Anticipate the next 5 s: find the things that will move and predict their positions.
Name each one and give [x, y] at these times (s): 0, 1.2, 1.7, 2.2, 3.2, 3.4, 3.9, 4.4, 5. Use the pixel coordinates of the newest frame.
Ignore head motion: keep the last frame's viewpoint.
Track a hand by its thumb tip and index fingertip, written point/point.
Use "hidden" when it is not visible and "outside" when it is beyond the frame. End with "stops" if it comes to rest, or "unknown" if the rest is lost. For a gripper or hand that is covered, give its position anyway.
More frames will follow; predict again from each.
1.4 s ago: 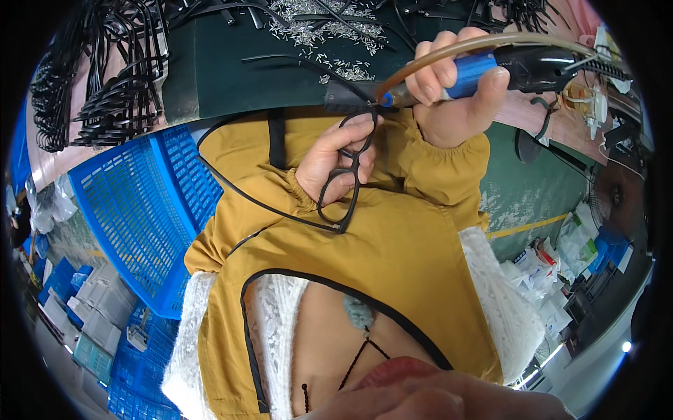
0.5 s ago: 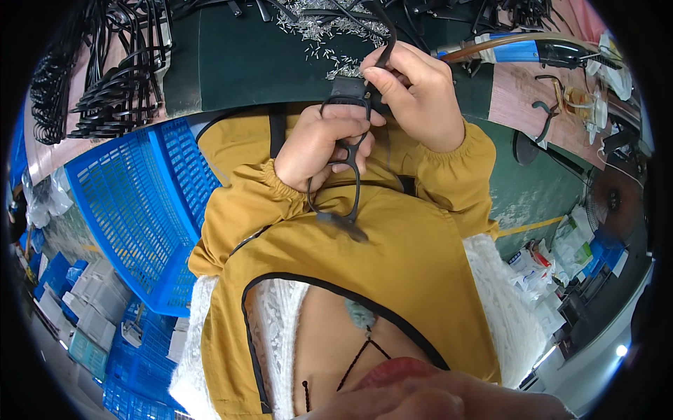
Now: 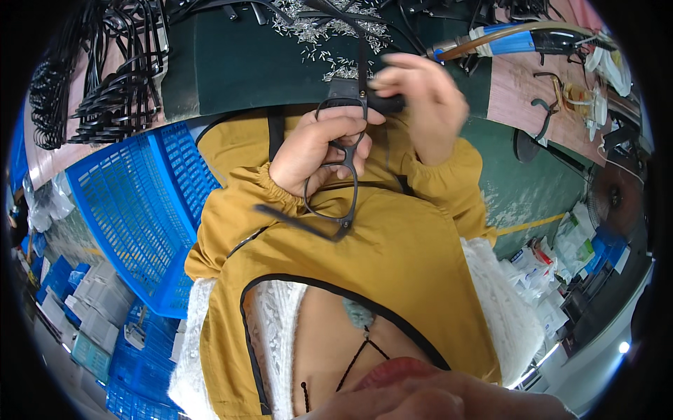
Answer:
blue and black electric screwdriver: [510, 40] [481, 53] [475, 42] [452, 26] [500, 43] [517, 41] stops
black eyeglasses with temples: [349, 154] [354, 163] [334, 157] [325, 158] [240, 91] [198, 76] [198, 58] stops
left hand: [357, 119]/[377, 119] [358, 117]/[380, 126] [349, 136]/[369, 123] [345, 138]/[353, 130] [255, 79]/[259, 62] [158, 95]/[192, 99] [94, 71]/[94, 63] [226, 45]/[213, 29] unknown
right hand: [416, 63]/[403, 58] [495, 41]/[473, 23] [485, 11]/outside [436, 3]/[422, 1] [513, 14]/[496, 18] [504, 17]/[501, 14] [528, 47]/[501, 18] [484, 36]/[487, 28] [483, 51]/[491, 57]

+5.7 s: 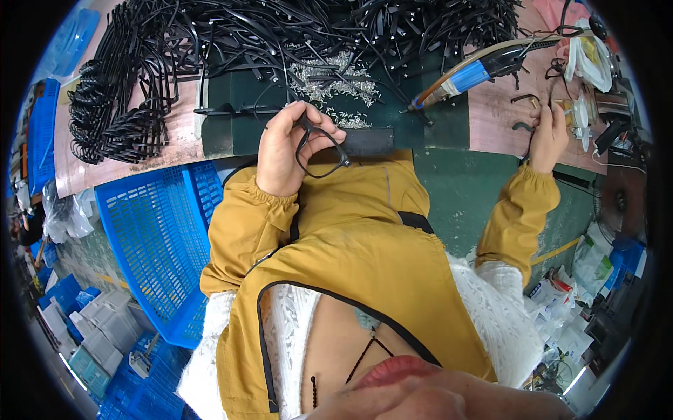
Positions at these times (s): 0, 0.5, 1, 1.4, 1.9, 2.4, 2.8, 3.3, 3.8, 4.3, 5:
black eyeglass frame: [305, 123] [325, 165] [342, 175] [337, 178] [343, 179] [292, 150] [305, 154] [351, 185] [325, 156] [349, 186] [335, 187]
black temple arm: [553, 92] [420, 102] [398, 113] [413, 104] [392, 114] [373, 187] [365, 225] [342, 239] [355, 240] [350, 246] [328, 258]
black temple arm: hidden hidden hidden hidden hidden [349, 74] [393, 105] [397, 130] [406, 121] [395, 121] [354, 127]
left hand: [297, 101]/[314, 117] [348, 174]/[319, 144] [370, 179]/[343, 155] [369, 187]/[339, 164] [366, 179]/[343, 160] [292, 134]/[309, 128] [291, 125]/[336, 139] [353, 161]/[380, 173] [328, 126]/[338, 142] [352, 162]/[370, 169] [331, 156]/[348, 163]
right hand: [543, 103]/[539, 100] [380, 120]/[382, 114] [369, 121]/[373, 115] [374, 115]/[380, 110] [368, 123]/[370, 119] [355, 81]/[343, 58] [413, 156]/[396, 113] [384, 124]/[377, 117] [387, 118]/[385, 112] [374, 127]/[375, 121] [360, 127]/[354, 119]

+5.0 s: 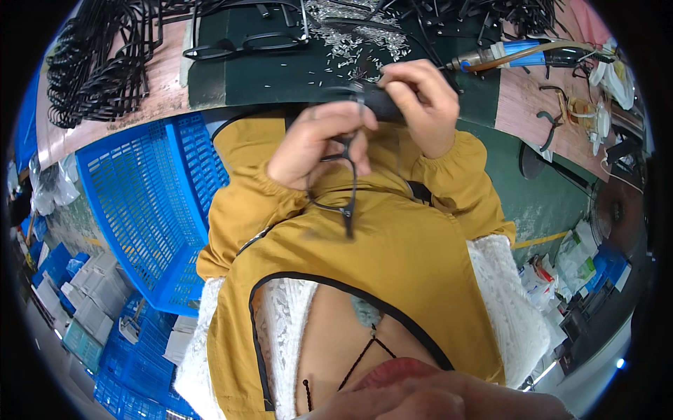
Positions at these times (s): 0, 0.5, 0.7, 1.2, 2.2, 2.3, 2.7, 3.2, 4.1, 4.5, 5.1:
blue and black electric screwdriver: [523, 54] [523, 54] [523, 54] [523, 54] [503, 44] [506, 63] [482, 84] [527, 74] [482, 24] [487, 88] [490, 50]
black eyeglass frame: [348, 150] [216, 173] [207, 177] [276, 101] [378, 161] [376, 157] [374, 155] [369, 145] [369, 130] [375, 156] [372, 161]
black temple arm: [334, 234] [226, 249] [221, 253] [290, 187] [275, 180] [274, 179] [273, 179] [309, 249] [329, 251] [276, 186] [280, 202]
black temple arm: [379, 82] [121, 131] [117, 140] [205, 21] [347, 68] [338, 65] [335, 67] [342, 47] [322, 25] [334, 67] [341, 66]
left hand: [348, 113]/[366, 123] [200, 135]/[217, 129] [194, 142]/[209, 136] [254, 65]/[281, 65] [381, 127]/[392, 131] [380, 120]/[392, 124] [380, 120]/[394, 123] [379, 106]/[396, 102] [365, 89]/[372, 97] [379, 121]/[391, 125] [378, 125]/[398, 135]
right hand: [385, 83]/[379, 72] [378, 95]/[356, 86] [335, 133]/[321, 128] [367, 69]/[357, 46] [538, 26]/[509, 8] [544, 57]/[509, 23] [500, 92]/[473, 58] [563, 80]/[536, 44] outside [498, 87]/[480, 45] [519, 36]/[485, 17]

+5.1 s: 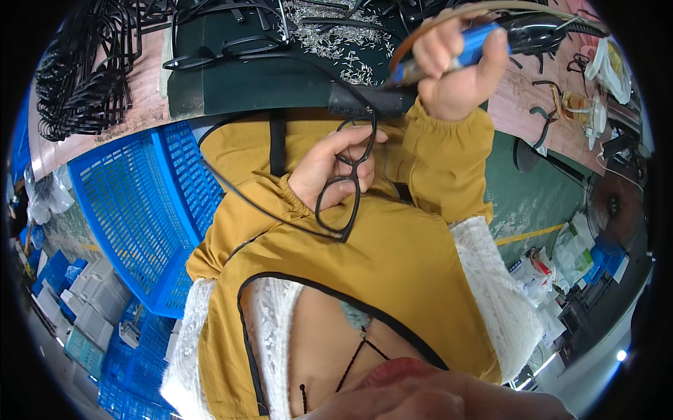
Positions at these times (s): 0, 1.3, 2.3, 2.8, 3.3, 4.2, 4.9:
blue and black electric screwdriver: [476, 45] [432, 41] [516, 57] stops
black eyeglass frame: [353, 166] [325, 161] hidden hidden [176, 46] stops
black temple arm: [263, 210] [393, 132] hidden hidden hidden hidden hidden
black temple arm: [321, 68] [371, 252] hidden hidden hidden hidden hidden
black eyeglass frame: hidden hidden hidden hidden outside [311, 147] [264, 102]
black temple arm: hidden hidden hidden hidden [438, 126] [415, 81] [370, 155]
left hand: [360, 127]/[382, 137] [343, 140]/[351, 130] [213, 58]/[193, 38] outside outside [339, 153]/[313, 127] [263, 84]/[288, 75]
right hand: [509, 29]/[471, 10] [450, 14]/[425, 13] [491, 45]/[496, 39] [481, 56]/[481, 63] [404, 111]/[393, 97] [357, 86]/[360, 81] outside

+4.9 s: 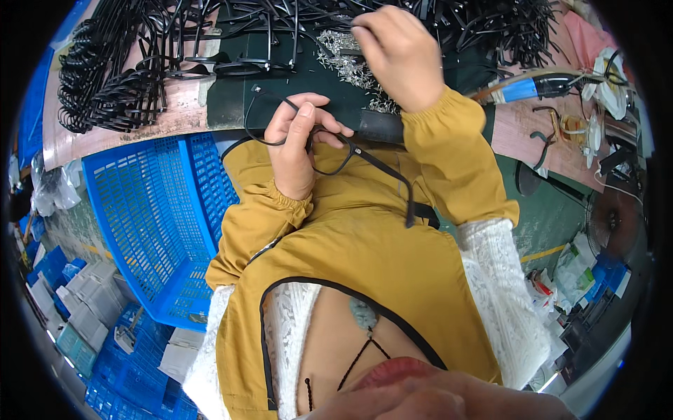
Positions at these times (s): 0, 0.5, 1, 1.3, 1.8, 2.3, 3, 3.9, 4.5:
blue and black electric screwdriver: [518, 90] [518, 90] [518, 90] [518, 90] [513, 85] [496, 76] [476, 106] [469, 83] [476, 90]
black eyeglass frame: [303, 122] [366, 171] [367, 176] [370, 175] [381, 150] [382, 183] [379, 182] [357, 176] [371, 183]
black temple arm: [394, 174] [371, 243] [356, 227] [399, 240] [392, 249] [300, 189] [315, 183] [421, 176] [426, 172]
black temple arm: [352, 25] [419, 114] [426, 105] [418, 107] [391, 83] [358, 95] [350, 94] [397, 250] [408, 253]
left hand: [304, 105]/[325, 99] [365, 135]/[395, 159] [377, 151]/[396, 150] [380, 150]/[399, 153] [389, 112]/[395, 96] [392, 146]/[400, 152] [388, 147]/[402, 151] [373, 156]/[385, 146] [376, 169]/[393, 153]
right hand: [332, 6]/outside [420, 109]/[418, 102] [394, 110]/[395, 103] [390, 111]/[390, 106] [539, 80]/[533, 61] [528, 69]/[500, 47] [504, 107]/[469, 89] [501, 68]/[460, 37] [506, 74]/[470, 44]

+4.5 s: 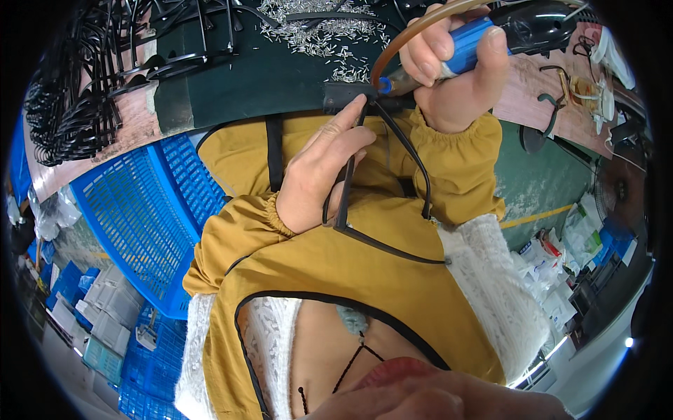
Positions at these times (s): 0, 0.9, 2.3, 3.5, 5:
blue and black electric screwdriver: [470, 45] [453, 35] [528, 50] stops
black eyeglass frame: [348, 168] [340, 175] [167, 76] stops
black temple arm: hidden hidden hidden [377, 97] [400, 65]
left hand: [351, 152]/[368, 133] [347, 149]/[359, 137] [144, 110]/[128, 70] outside [354, 146]/[325, 119]
right hand: [510, 25]/outside [481, 8]/outside [493, 41]/[493, 24] [387, 70]/[361, 51] [355, 70]/[354, 66]

